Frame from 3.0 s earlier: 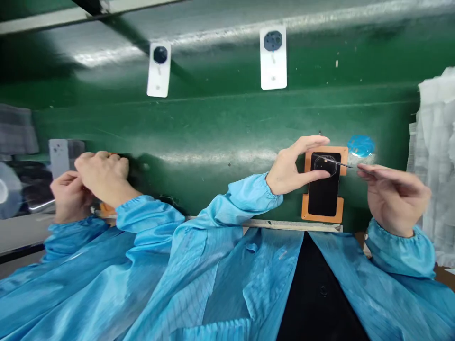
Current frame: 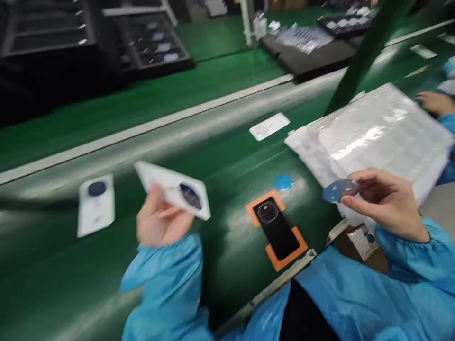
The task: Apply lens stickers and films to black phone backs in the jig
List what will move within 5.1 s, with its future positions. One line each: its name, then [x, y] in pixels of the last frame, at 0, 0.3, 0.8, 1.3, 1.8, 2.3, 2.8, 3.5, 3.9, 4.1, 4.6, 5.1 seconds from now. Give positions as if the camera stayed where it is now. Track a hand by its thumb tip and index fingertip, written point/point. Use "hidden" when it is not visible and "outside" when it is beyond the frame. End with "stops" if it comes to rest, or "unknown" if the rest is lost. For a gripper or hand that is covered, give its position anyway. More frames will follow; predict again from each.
white phone back panel: [173, 189] [193, 186] [200, 176] [205, 176] [224, 190] [256, 196] [226, 187] [248, 191] [250, 191] [254, 197] [223, 188] [270, 232]
round camera lens cover: [340, 190] [272, 209] [264, 214] [265, 212] [263, 215] [263, 215] [263, 215] [263, 215] [263, 215] [263, 215] [263, 215] hidden
blue protective film: [190, 196] [209, 189] [220, 176] [228, 176] [244, 206] [257, 225] [242, 190] hidden hidden hidden [283, 179] [282, 182]
left hand: [161, 181]/[169, 186] [161, 179]/[180, 174] [174, 177]/[192, 172] [189, 178]/[200, 171] [232, 196]/[241, 193] [255, 202]/[264, 198] [228, 191]/[240, 181] [243, 201]/[259, 192] [247, 201]/[256, 185] [254, 207]/[256, 184] [222, 191]/[226, 182] [260, 241]/[267, 222]
right hand: [342, 197]/[347, 180] [277, 210]/[274, 203] [271, 221]/[259, 220] [271, 221]/[262, 216] [263, 199]/[263, 184] [251, 226]/[253, 210] [260, 187]/[262, 179] [254, 192]/[258, 191] [257, 191]/[257, 191] [260, 190]/[257, 189] [290, 176]/[291, 179] [291, 213]/[279, 210]

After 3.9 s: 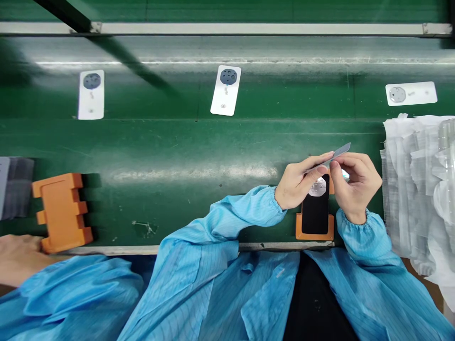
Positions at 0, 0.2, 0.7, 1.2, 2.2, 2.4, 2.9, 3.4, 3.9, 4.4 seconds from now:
white phone back panel: [328, 158] [328, 167] [296, 138] [328, 210] [322, 206] [320, 206] [318, 202] [319, 206] [351, 193] [376, 182]
left hand: [328, 168]/[336, 156] [330, 177]/[339, 155] [300, 141]/[299, 134] [309, 209]/[326, 198] [304, 206]/[316, 197] [305, 202]/[317, 195] [301, 213]/[315, 203] [301, 212]/[316, 198] [351, 201]/[343, 195] [337, 184]/[332, 182]
right hand: [333, 163]/[332, 162] [336, 163]/[333, 161] [355, 166]/[355, 169] [349, 204]/[343, 195] [334, 206]/[322, 195] [329, 205]/[319, 187] [327, 213]/[319, 193] [328, 218]/[317, 202] [361, 189]/[356, 191] [353, 186]/[353, 183]

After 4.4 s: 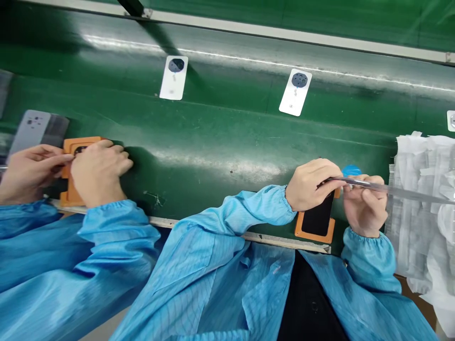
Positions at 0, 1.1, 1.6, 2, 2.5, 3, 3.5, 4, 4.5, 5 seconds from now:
white phone back panel: [384, 189] [402, 107] stops
white phone back panel: [295, 92] [320, 91] [296, 142] [297, 140] [299, 137] [302, 137] [308, 139] [323, 165] [321, 141] [326, 157]
round camera lens cover: hidden hidden hidden outside [323, 186] stops
blue protective film: [299, 81] [328, 79] [296, 152] [301, 152] [308, 151] [313, 149] [319, 154] [326, 190] [334, 161] [342, 159]
left hand: [346, 184]/[341, 184] [313, 111]/[306, 85] [291, 115]/[300, 116] unknown
right hand: [360, 191]/[360, 188] outside unknown

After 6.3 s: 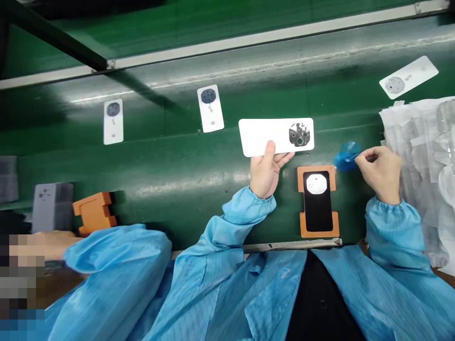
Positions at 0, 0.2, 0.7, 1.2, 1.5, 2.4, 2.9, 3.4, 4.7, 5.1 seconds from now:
white phone back panel: [276, 136] [283, 142] [326, 209] [324, 206] [322, 206] [321, 207] [320, 207] hidden [376, 173] [377, 186]
left hand: [276, 137]/[276, 126] [282, 153]/[285, 132] [316, 214]/[329, 202] [309, 207]/[322, 196] [305, 194]/[312, 188] [307, 203]/[315, 193] [306, 211]/[315, 201] [326, 203]/[323, 173] [332, 180]/[328, 179] [329, 183]/[327, 184]
right hand: [358, 158]/[357, 160] [359, 166]/[363, 173] [340, 204]/[326, 199] [336, 200]/[323, 193] [332, 194]/[316, 187] [332, 207]/[320, 188] [335, 214]/[322, 194] unknown

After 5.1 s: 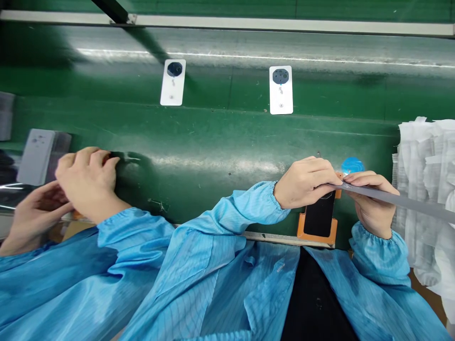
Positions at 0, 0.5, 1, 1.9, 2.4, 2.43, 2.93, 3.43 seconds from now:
white phone back panel: [384, 197] [307, 173] [384, 95] [395, 99] stops
white phone back panel: [281, 90] [281, 90] [281, 90] [310, 87] [317, 86] [317, 87] [330, 69] [276, 73]
round camera lens cover: hidden hidden [360, 133] [379, 98] stops
round camera lens cover: hidden hidden hidden hidden hidden hidden outside [326, 185]
blue protective film: [280, 77] [280, 77] [280, 77] [316, 74] [329, 72] [329, 73] [354, 78] [292, 76]
left hand: [340, 184]/[336, 186] [334, 186]/[335, 186] [312, 136]/[311, 125] unknown
right hand: [344, 189]/[353, 186] [336, 191]/[346, 188] [354, 137]/[357, 131] outside unknown

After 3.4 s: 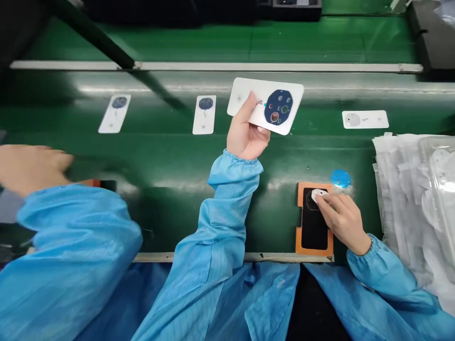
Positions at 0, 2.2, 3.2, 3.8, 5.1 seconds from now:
white phone back panel: [265, 105] [300, 136] [323, 105] [334, 101] [360, 194]
blue protective film: [278, 107] [316, 171] hidden hidden [343, 178]
left hand: [254, 91]/[263, 88] [323, 147]/[319, 159] [315, 140]/[324, 138] [318, 141]/[327, 132] [312, 192]/[326, 176]
right hand: [325, 203]/[315, 197] [318, 161]/[315, 160] [334, 135]/[330, 139] [334, 137]/[329, 138] [363, 185]/[362, 193]

